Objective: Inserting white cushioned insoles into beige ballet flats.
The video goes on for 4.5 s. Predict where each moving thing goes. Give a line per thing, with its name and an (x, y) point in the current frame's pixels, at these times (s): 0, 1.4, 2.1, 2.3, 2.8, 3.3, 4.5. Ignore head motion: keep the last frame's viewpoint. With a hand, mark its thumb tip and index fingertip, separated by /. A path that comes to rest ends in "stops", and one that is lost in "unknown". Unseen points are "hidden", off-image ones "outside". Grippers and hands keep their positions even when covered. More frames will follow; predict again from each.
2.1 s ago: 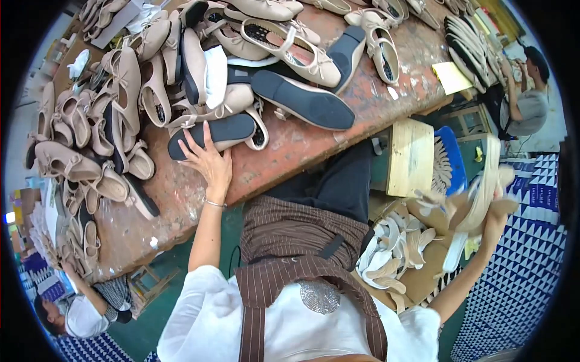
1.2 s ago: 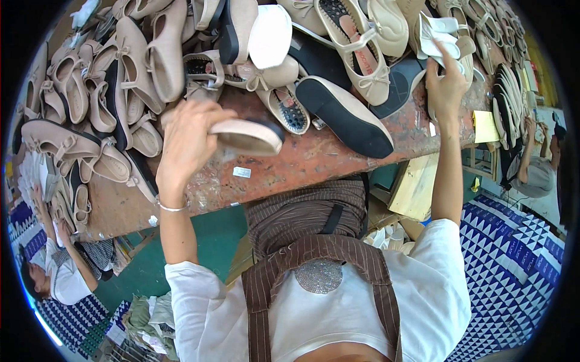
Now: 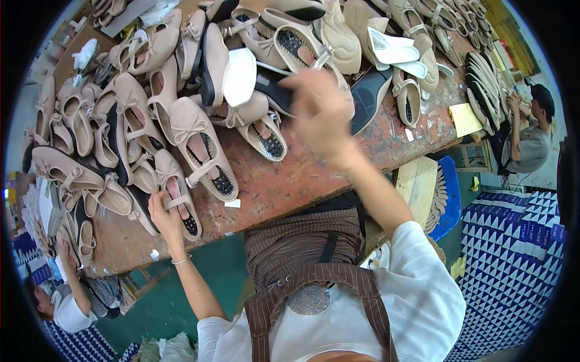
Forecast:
beige ballet flat: (236, 112) (229, 109) (289, 193) (288, 194) (291, 195) (289, 195) (302, 175)
white and beige cushioned insole: hidden (402, 138) (337, 189) (309, 193) (298, 196) (291, 195) (302, 175)
left hand: (167, 209)/(164, 194) (202, 130)/(201, 100) (248, 193)/(233, 180) (258, 206)/(241, 191) (264, 214)/(243, 190) (260, 203)/(244, 193) (283, 218)/(273, 223)
right hand: (301, 91)/(291, 83) (408, 122)/(386, 111) (330, 201)/(314, 190) (304, 208)/(294, 201) (294, 206)/(285, 199) (281, 202)/(273, 196) (307, 139)/(333, 107)

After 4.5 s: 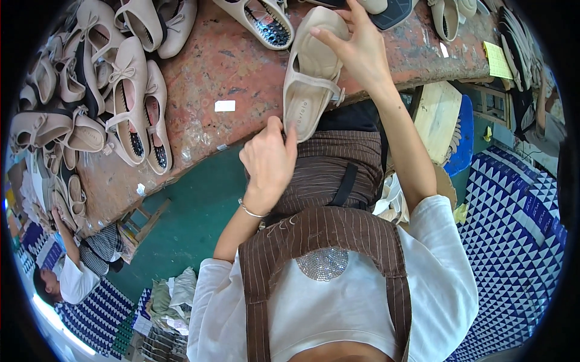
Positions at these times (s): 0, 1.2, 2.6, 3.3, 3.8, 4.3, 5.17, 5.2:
beige ballet flat: (261, 20) (261, 20) (245, 18) (251, 95) (250, 94) (247, 94) (252, 97) (252, 97)
white and beige cushioned insole: hidden hidden outside (318, 74) (269, 87) (262, 92) stops
left hand: (289, 129)/(277, 136) (320, 130)/(317, 109) (257, 34)/(233, 26) (216, 116)/(186, 113) (239, 123)/(202, 112) (241, 121)/(205, 110) (205, 110)/(206, 113) (204, 110)/(206, 113)
right hand: (320, 26)/outside (307, 74)/(312, 55) outside (326, 94)/(305, 74) (271, 108)/(261, 104) (269, 108)/(257, 107) (270, 117)/(255, 109) (273, 115)/(259, 106)

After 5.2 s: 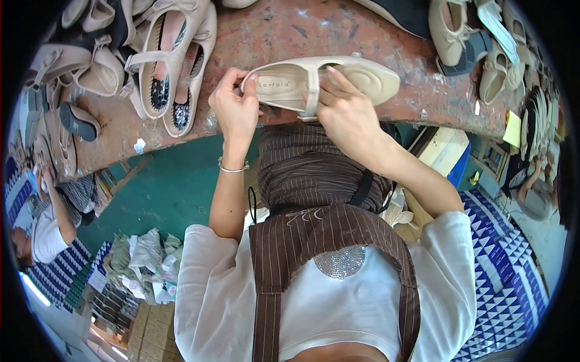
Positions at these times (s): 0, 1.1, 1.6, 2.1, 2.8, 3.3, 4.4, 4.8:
beige ballet flat: (320, 87) (337, 69) (338, 67) (331, 67) hidden hidden hidden hidden
beige ballet flat: hidden hidden hidden hidden hidden (75, 44) (95, 16) (87, 34)
white and beige cushioned insole: (324, 87) (332, 84) (338, 70) hidden hidden hidden hidden hidden
white and beige cushioned insole: hidden hidden hidden hidden hidden (502, 43) (488, 113) (470, 118)
left hand: (252, 76)/(251, 80) (339, 142)/(339, 115) (344, 140)/(344, 114) (336, 140)/(336, 120) unknown
right hand: (327, 110)/(314, 96) (344, 99)/(343, 61) (337, 98)/(337, 73) (333, 72)/(336, 51) (496, 43)/(489, 42) (502, 47)/(496, 38) (508, 117)/(496, 89) (496, 123)/(484, 91)

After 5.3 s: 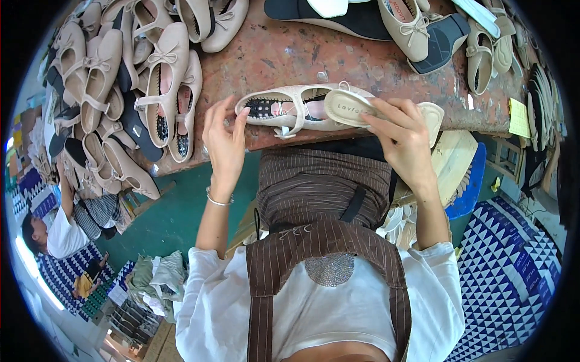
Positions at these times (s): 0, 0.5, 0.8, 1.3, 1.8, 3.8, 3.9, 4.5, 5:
beige ballet flat: (304, 109) (308, 112) (308, 110) (311, 114) (319, 91) (297, 82) (240, 93) hidden hidden
beige ballet flat: outside outside outside outside outside outside outside outside (293, 99)
white and beige cushioned insole: (382, 114) (322, 110) (309, 109) (313, 114) (316, 91) (290, 106) hidden hidden hidden
white and beige cushioned insole: (328, 7) (328, 7) (328, 7) (328, 7) (328, 7) (328, 7) (328, 7) outside (420, 90)
left hand: (247, 109)/(232, 96) (272, 129)/(245, 100) (265, 115)/(249, 100) (251, 96)/(252, 99) (298, 146)/(287, 150) (296, 149)/(292, 138) (214, 158)/(215, 155) outside (260, 141)/(271, 133)
right hand: (378, 127)/(369, 112) (305, 123)/(296, 116) (291, 119)/(281, 113) (292, 133)/(273, 119) (331, 62)/(350, 37) (293, 82)/(292, 80) (282, 18)/(285, 18) outside (422, 94)/(409, 75)

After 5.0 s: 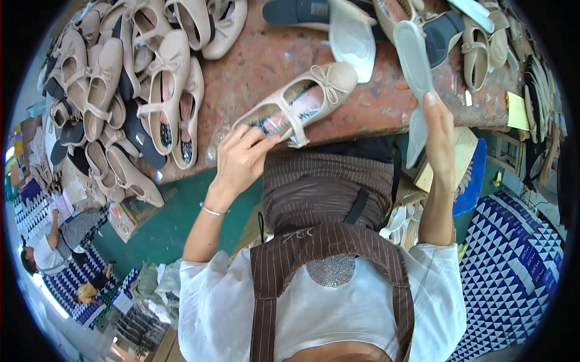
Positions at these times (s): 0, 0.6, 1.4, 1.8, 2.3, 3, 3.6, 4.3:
beige ballet flat: (295, 104) (291, 107) (288, 111) (289, 104) (311, 98) (324, 97) (323, 92) hidden
beige ballet flat: (193, 20) (193, 20) (193, 20) (193, 20) (193, 20) (193, 20) (193, 20) outside
white and beige cushioned insole: (417, 91) (302, 100) (282, 108) (272, 107) (298, 103) hidden hidden hidden
white and beige cushioned insole: (351, 38) (351, 38) (351, 38) (351, 38) (351, 38) (351, 38) (351, 38) (320, 62)
left hand: (263, 147)/(274, 138) (264, 132)/(230, 113) (240, 117)/(240, 115) (253, 131)/(254, 136) (308, 157)/(310, 131) (319, 157)/(318, 135) (322, 151)/(322, 128) (208, 17)/(186, 20)
right hand: (418, 94)/(405, 76) (299, 119)/(287, 114) (281, 133)/(265, 123) (317, 90)/(306, 73) (315, 103)/(313, 89) (319, 101)/(323, 82) (320, 91)/(323, 86) (334, 46)/(326, 28)

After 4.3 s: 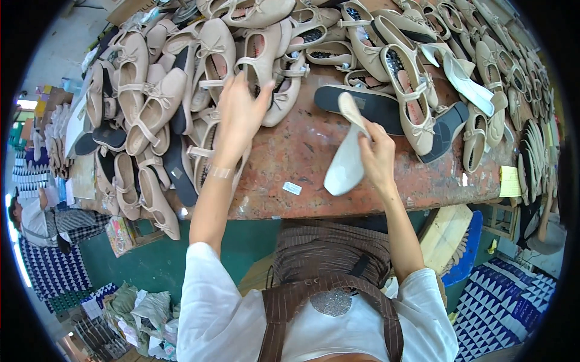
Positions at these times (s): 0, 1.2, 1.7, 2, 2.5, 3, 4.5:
beige ballet flat: (259, 60) (325, 198) (324, 196) (324, 199) (340, 176) (338, 168) (330, 163)
white and beige cushioned insole: (349, 147) (332, 199) (323, 197) (327, 199) (339, 179) hidden hidden
left hand: (268, 86)/(247, 81) (298, 206)/(275, 183) (289, 192)/(278, 185) (278, 186)/(277, 188) (315, 217)/(306, 221) (340, 226)/(342, 206) (337, 220)/(335, 204)
right hand: (363, 135)/(359, 118) (318, 206)/(312, 200) (311, 202)/(305, 196) (311, 211)/(291, 198) (359, 143)/(371, 125) (335, 178)/(335, 159) (330, 162)/(332, 166)

